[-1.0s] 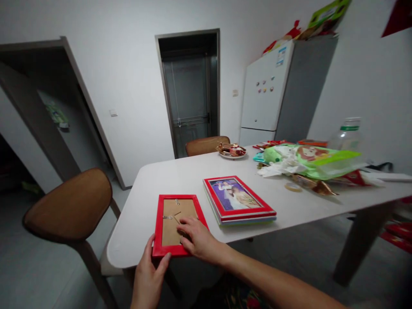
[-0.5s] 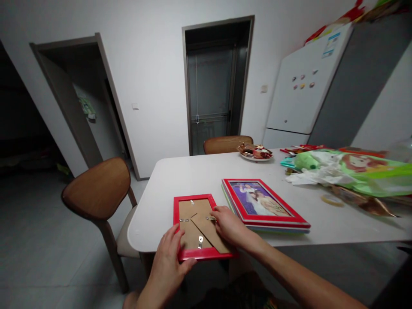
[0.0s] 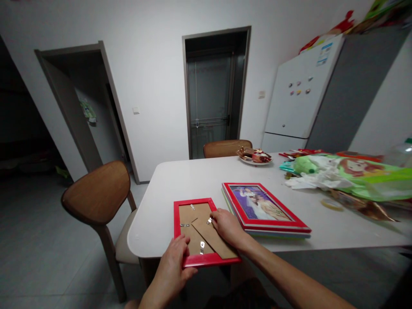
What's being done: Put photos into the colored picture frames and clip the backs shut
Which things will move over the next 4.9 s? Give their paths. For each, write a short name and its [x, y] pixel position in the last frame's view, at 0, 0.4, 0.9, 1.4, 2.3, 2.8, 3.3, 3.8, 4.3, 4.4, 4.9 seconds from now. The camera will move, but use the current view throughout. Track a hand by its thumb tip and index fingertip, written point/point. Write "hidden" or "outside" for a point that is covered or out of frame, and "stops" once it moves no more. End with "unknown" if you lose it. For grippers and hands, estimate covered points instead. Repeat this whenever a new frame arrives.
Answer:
brown backing board with clips: [202, 227] [199, 230] [200, 228] [195, 229] [200, 228] [182, 229] [155, 234] [139, 241] stops
photo of a couple: hidden hidden hidden hidden hidden [204, 208] [204, 208] [198, 219] [169, 222] [168, 225] [172, 232]
left hand: [193, 272]/[194, 250] [193, 272]/[195, 248] [190, 271]/[194, 243] [191, 272]/[193, 254] [192, 273]/[192, 243] [165, 229]/[161, 221] [138, 232]/[135, 227] [199, 247]/[197, 226] [163, 230]/[158, 215] [159, 234]/[153, 220] [159, 248]/[157, 236]
right hand: [214, 219]/[212, 220] [205, 251]/[198, 252] [186, 226]/[186, 227] [190, 214]/[192, 213] [206, 233]/[200, 221] [196, 227]/[191, 215] [221, 223]/[216, 214] [214, 213]/[215, 195] [219, 217]/[214, 202] [220, 218]/[215, 204] [219, 222]/[214, 215]

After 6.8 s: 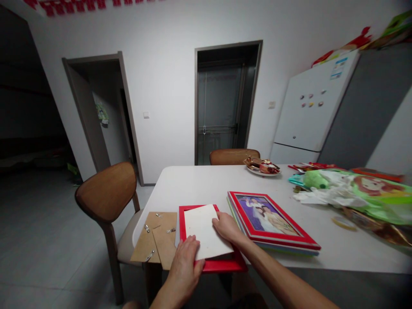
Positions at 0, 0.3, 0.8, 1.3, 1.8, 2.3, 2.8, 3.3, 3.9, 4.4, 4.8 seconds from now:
brown backing board with clips: [156, 237] [156, 237] [162, 234] [177, 230] [202, 237] [206, 233] [205, 232] [203, 233] [204, 234] [198, 234] [194, 235]
left hand: [200, 261]/[201, 242] [207, 276]/[203, 247] [146, 256]/[147, 239] [181, 248]/[179, 231] [199, 254]/[204, 253] [203, 270]/[201, 250] [202, 266]/[198, 243] [201, 266]/[197, 242] [199, 263]/[196, 242] [195, 272]/[193, 245] [195, 273]/[193, 245]
right hand: [215, 219]/[212, 219] [212, 224]/[215, 220] [158, 260]/[162, 240] [206, 244]/[196, 225] [222, 248]/[212, 240] [218, 227]/[216, 229] [215, 227]/[211, 219] [215, 230]/[214, 230] [205, 266]/[203, 259] [191, 231]/[186, 230] [190, 235]/[186, 232]

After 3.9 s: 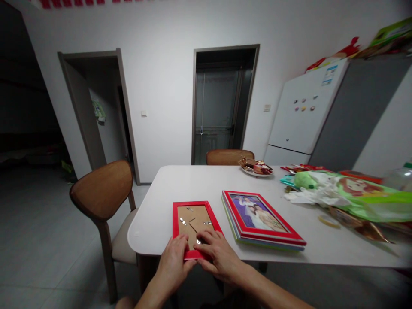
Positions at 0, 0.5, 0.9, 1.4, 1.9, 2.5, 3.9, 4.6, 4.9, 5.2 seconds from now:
red picture frame: [196, 227] [195, 231] [193, 232] [197, 235] [197, 236] [193, 206] [228, 201] [192, 187] stops
brown backing board with clips: [196, 226] [194, 229] [193, 230] [196, 234] [196, 236] [191, 204] hidden hidden hidden hidden
photo of a couple: hidden hidden hidden hidden hidden hidden [227, 199] [192, 184] stops
stack of colored picture frames: [259, 217] [259, 217] [259, 217] [259, 217] [259, 217] [259, 217] [228, 213] [192, 196] stops
left hand: [192, 259]/[190, 238] [188, 267]/[187, 241] [188, 268]/[187, 242] [190, 276]/[190, 249] [189, 279]/[188, 248] [195, 233]/[195, 221] [209, 219]/[210, 212] [177, 198]/[175, 196] [183, 191]/[174, 180] [199, 193]/[186, 170]
right hand: [198, 261]/[196, 254] [186, 228]/[181, 227] [184, 232]/[181, 230] [189, 210]/[190, 212] [190, 208]/[191, 210] [212, 212]/[209, 210] [243, 206]/[238, 204] [210, 188]/[212, 183] [200, 190]/[204, 171] [199, 197]/[201, 170]

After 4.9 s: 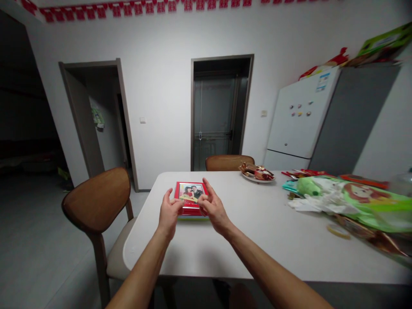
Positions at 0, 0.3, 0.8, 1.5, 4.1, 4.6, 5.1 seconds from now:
red picture frame: [192, 195] [192, 195] [193, 195] [193, 202] hidden hidden [200, 254]
left hand: [183, 202]/[173, 189] [200, 206]/[186, 179] [176, 193]/[190, 217] [184, 212]/[187, 215] unknown
right hand: [201, 201]/[205, 179] [200, 210]/[201, 179] [195, 194]/[196, 214] [193, 225]/[190, 216] [191, 232]/[187, 234] [183, 243]/[180, 246] [188, 252]/[181, 256]

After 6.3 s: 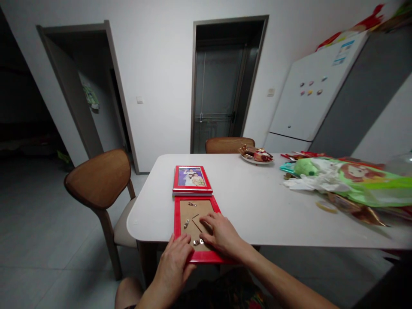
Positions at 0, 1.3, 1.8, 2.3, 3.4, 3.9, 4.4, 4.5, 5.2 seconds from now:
red picture frame: [201, 226] [206, 226] [216, 225] [213, 225] [214, 229] stops
brown backing board with clips: [200, 224] [158, 222] stops
photo of a couple: hidden [205, 226] [213, 221] [183, 215] [185, 227] [183, 219] [194, 210] [210, 217] [213, 224]
left hand: [189, 264]/[196, 253] [145, 222]/[140, 210] [217, 251]/[214, 223] [180, 228]/[175, 207] [180, 255]/[185, 230] [176, 243]/[186, 222] [181, 219]/[179, 208] [185, 224]/[180, 210] [203, 266]/[202, 238]
right hand: [202, 234]/[199, 221] [224, 219]/[222, 208] [230, 212]/[232, 197] [228, 214]/[225, 202] [208, 221]/[204, 211] [195, 212]/[194, 200] [210, 206]/[205, 201] [220, 207]/[214, 201] [223, 209]/[214, 203]

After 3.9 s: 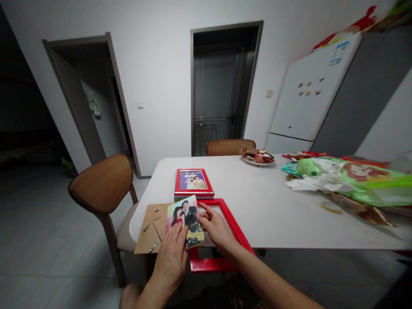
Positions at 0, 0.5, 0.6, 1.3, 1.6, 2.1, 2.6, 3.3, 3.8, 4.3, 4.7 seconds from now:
brown backing board with clips: [156, 227] [156, 227] [156, 227] [156, 227] [156, 227] [156, 227] [156, 227] [157, 226] [206, 232] [210, 230] [209, 230]
photo of a couple: [185, 222] [196, 213] [212, 220] [215, 227] [213, 227] [212, 226] [210, 228] [212, 229] [212, 229] hidden hidden
left hand: [179, 247]/[188, 226] [182, 222]/[180, 211] [187, 227]/[181, 213] [206, 270]/[204, 241] [206, 269]/[205, 244] [205, 270]/[204, 243] [204, 270]/[203, 243] [153, 248]/[153, 231] [206, 259]/[205, 237] [212, 271]/[205, 242] [208, 276]/[204, 249]
right hand: [197, 215]/[195, 203] [211, 209]/[207, 204] [221, 210]/[215, 203] [224, 212]/[215, 206] [223, 211]/[218, 206] [221, 211]/[214, 205] [220, 217]/[222, 214] [163, 245]/[163, 226] [231, 246]/[218, 231] [230, 246]/[218, 233] [224, 228]/[220, 223]

